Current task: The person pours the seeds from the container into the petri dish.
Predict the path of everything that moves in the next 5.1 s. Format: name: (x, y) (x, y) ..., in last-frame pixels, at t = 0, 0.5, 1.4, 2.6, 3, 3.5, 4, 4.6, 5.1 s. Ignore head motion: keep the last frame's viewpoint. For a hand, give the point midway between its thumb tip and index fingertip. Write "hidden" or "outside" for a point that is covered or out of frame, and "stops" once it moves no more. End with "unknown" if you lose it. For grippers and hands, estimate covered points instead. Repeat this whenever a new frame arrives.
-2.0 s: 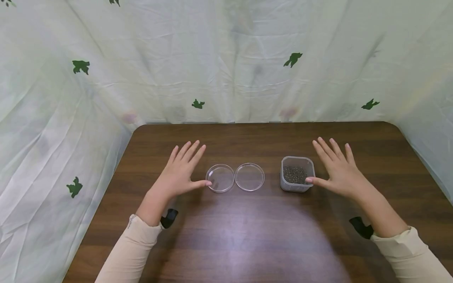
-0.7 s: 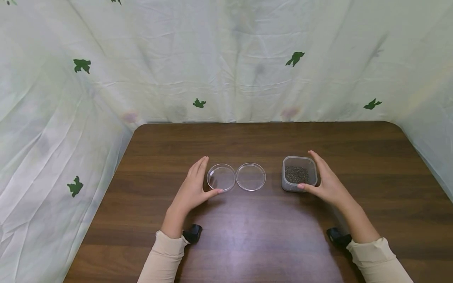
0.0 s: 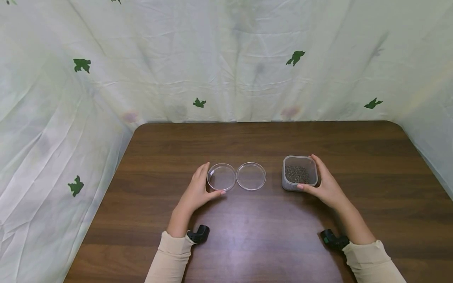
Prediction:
square clear plastic seed container: (299, 173) (300, 173) (300, 172) (280, 157) (266, 154) (252, 153) (244, 153) (237, 157) (233, 158)
right hand: (299, 169) (299, 170) (300, 170) (279, 155) (265, 152) (251, 151) (240, 152) (231, 156) (227, 159)

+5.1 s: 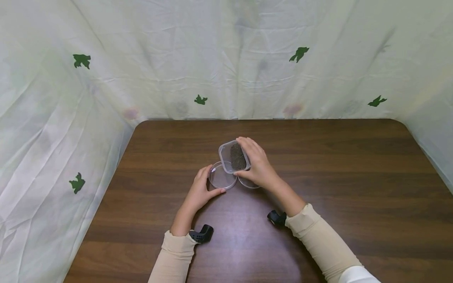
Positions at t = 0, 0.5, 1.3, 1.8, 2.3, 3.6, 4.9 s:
right hand: (229, 157) (226, 160) stops

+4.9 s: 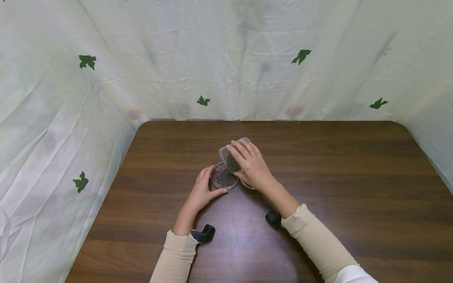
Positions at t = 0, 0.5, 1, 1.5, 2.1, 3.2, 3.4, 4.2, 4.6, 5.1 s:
square clear plastic seed container: (234, 156) (235, 158) (238, 156) (243, 153) (252, 152) (280, 154) (287, 154) (309, 159) (313, 159) (314, 160)
right hand: (225, 161) (228, 159) (233, 155) (239, 152) (250, 151) (279, 153) (286, 153) (308, 157) (312, 158) (313, 159)

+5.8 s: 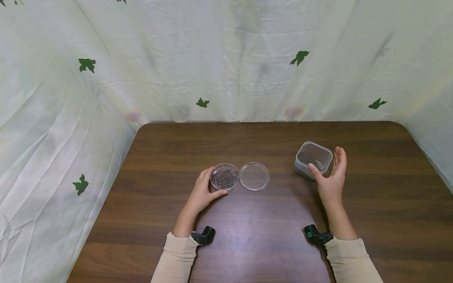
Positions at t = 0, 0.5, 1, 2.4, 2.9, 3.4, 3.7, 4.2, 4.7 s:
right hand: (319, 155) (309, 156) (289, 160) (253, 173) (252, 176) (251, 176) (251, 176) (250, 174) (247, 173)

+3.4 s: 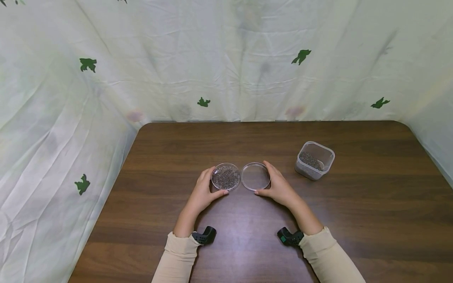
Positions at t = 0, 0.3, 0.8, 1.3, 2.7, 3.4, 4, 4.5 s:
clear round petri dish lid: (256, 176) (255, 176) (255, 175) (253, 174) (242, 173) (239, 171) (233, 172) (228, 172)
right hand: (252, 176) (252, 175) (251, 174) (248, 173) (233, 170) (231, 169) (227, 171) (225, 172)

